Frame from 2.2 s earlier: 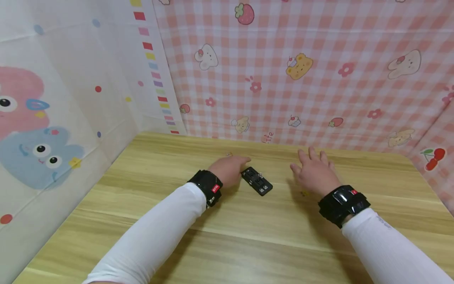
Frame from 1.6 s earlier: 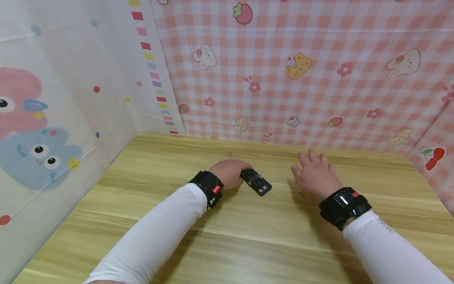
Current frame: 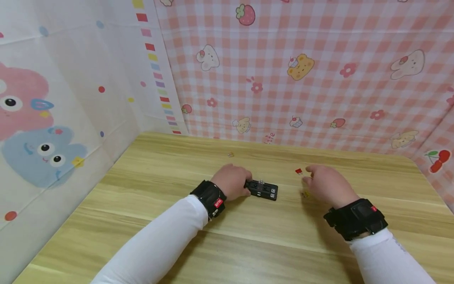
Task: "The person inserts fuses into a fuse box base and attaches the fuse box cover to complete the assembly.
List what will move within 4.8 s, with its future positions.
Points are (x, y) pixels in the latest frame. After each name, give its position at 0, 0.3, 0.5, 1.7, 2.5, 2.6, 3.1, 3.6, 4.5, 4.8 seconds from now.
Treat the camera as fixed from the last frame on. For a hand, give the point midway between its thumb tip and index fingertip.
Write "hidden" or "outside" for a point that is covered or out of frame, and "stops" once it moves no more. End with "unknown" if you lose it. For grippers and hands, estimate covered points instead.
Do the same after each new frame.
black fuse box base: (260, 189) (263, 193) (264, 195) (266, 202) stops
small yellow fuse: (304, 194) (304, 194) (304, 194) hidden hidden hidden hidden (295, 186) (267, 189) (263, 192)
left hand: (247, 189) (250, 192) (252, 194) (255, 200) stops
right hand: (300, 173) (300, 177) (301, 178) (300, 194) (302, 191) (303, 191) (303, 192) (291, 186) (267, 190) (262, 193)

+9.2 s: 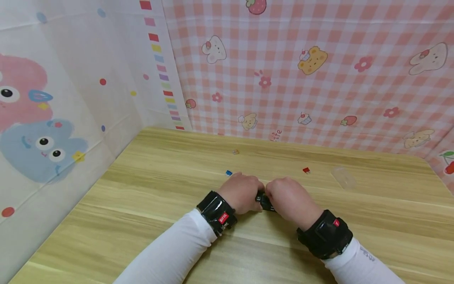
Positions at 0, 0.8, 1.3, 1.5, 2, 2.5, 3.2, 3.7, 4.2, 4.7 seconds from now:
right hand: (266, 195) (267, 194) (286, 176) (291, 172) (301, 165) (304, 164) (301, 167) stops

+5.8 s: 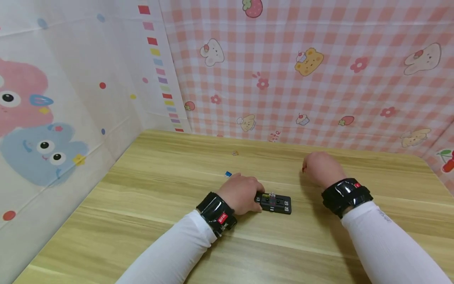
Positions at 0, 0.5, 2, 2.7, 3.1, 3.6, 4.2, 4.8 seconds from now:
small red fuse: (304, 169) (301, 170) (289, 185) (282, 193) (280, 195) stops
right hand: (301, 169) (298, 169) (286, 184) (278, 192) (277, 194) stops

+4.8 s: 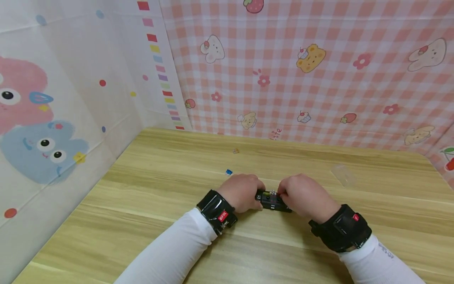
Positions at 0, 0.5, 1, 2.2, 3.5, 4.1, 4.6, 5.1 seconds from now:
right hand: (276, 195) (277, 195) (276, 195) (277, 195) (277, 196) (278, 196) (285, 200) (284, 205)

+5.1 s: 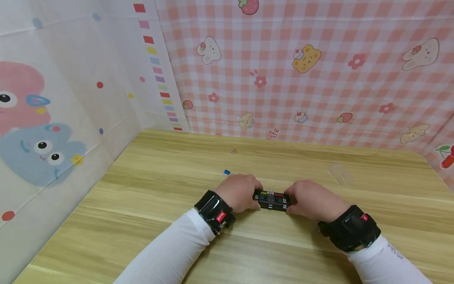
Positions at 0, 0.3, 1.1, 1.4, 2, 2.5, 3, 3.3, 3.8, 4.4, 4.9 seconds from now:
small blue fuse: (227, 172) (227, 172) (227, 172) (227, 172) (227, 172) (227, 171) (227, 173) (226, 175) (226, 176) (239, 178) (252, 186)
left hand: (259, 198) (259, 198) (227, 163) (225, 167) (227, 170) (228, 171) (227, 173) (225, 175) (225, 176) (236, 177) (249, 185)

